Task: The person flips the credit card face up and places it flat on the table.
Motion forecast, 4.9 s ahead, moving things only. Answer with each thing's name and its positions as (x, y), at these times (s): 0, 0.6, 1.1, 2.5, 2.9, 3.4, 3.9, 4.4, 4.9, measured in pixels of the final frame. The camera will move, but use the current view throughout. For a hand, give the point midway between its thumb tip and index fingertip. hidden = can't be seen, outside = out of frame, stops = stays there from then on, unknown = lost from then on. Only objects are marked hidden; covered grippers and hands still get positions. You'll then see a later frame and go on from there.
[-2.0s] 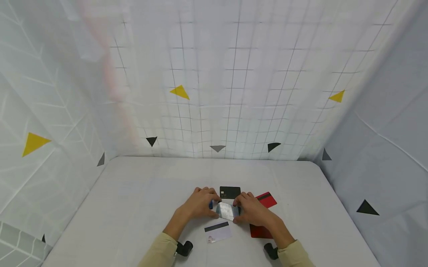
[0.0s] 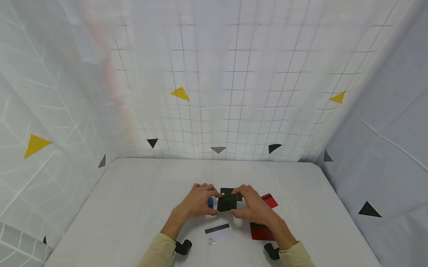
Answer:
right hand: (236, 203) (230, 201) (230, 200) (230, 201) (230, 202) (235, 205) (236, 211) stops

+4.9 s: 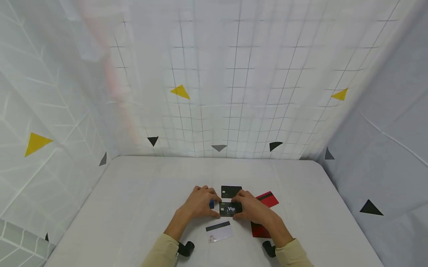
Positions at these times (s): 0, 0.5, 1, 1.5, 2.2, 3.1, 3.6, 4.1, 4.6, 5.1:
white card with red circles and red back: (268, 200) (268, 200) (265, 202) (265, 202) (266, 202) (266, 203) (266, 202) (261, 197) (256, 197) (260, 196)
left hand: (225, 209) (235, 200) (253, 200) (263, 202) (264, 206) (264, 204) (264, 203) (262, 203) (262, 204) (258, 197)
right hand: (236, 211) (242, 204) (266, 200) (277, 201) (275, 202) (275, 203) (275, 203) (267, 197) (258, 196) (259, 197)

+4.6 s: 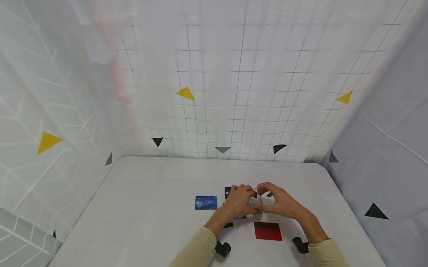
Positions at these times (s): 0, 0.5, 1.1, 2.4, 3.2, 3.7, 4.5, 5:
left hand: (265, 205) (261, 199) (260, 199) (259, 206) (259, 210) (263, 223) (264, 230) (265, 231)
right hand: (262, 198) (262, 199) (262, 202) (267, 208) (266, 209) (272, 224) (275, 234) (276, 233)

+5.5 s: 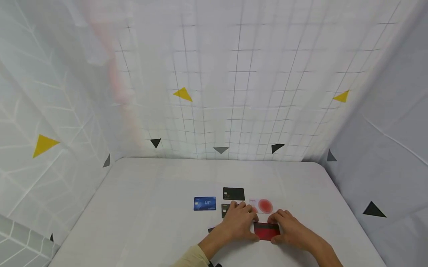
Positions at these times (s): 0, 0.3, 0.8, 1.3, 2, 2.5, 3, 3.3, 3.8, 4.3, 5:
red VIP card: (267, 231) (267, 231) (267, 232) (266, 228) (266, 215) (265, 210) (264, 210) (262, 210) stops
left hand: (264, 231) (264, 231) (264, 232) (263, 226) (258, 215) (260, 212) (258, 211) (257, 210) (257, 209) (256, 209) (255, 212)
right hand: (274, 233) (274, 233) (273, 233) (271, 231) (270, 214) (268, 208) (266, 210) (264, 211) stops

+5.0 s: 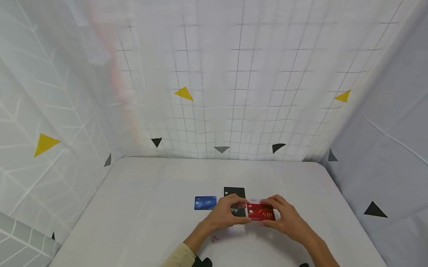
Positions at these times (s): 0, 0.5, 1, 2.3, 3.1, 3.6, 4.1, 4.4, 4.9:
red VIP card: (261, 212) (262, 221) (260, 226) (259, 229) (263, 239) stops
left hand: (255, 212) (256, 222) (254, 228) (254, 230) (226, 223) (219, 229) (222, 234) (221, 236) (221, 238)
right hand: (264, 212) (266, 222) (265, 229) (264, 231) (241, 224) (231, 230) (233, 233) stops

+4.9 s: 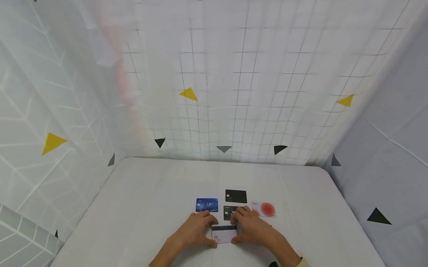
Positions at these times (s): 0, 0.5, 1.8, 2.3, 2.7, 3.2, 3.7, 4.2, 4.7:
pale pink card with black stripe: (224, 234) (225, 233) (231, 222) (231, 219) (231, 217) (231, 215) (234, 211) stops
left hand: (222, 236) (222, 233) (226, 225) (230, 226) (231, 224) (232, 222) (231, 218) stops
right hand: (236, 234) (235, 233) (241, 221) (238, 217) (235, 216) (234, 212) (235, 212) (234, 212) (232, 215)

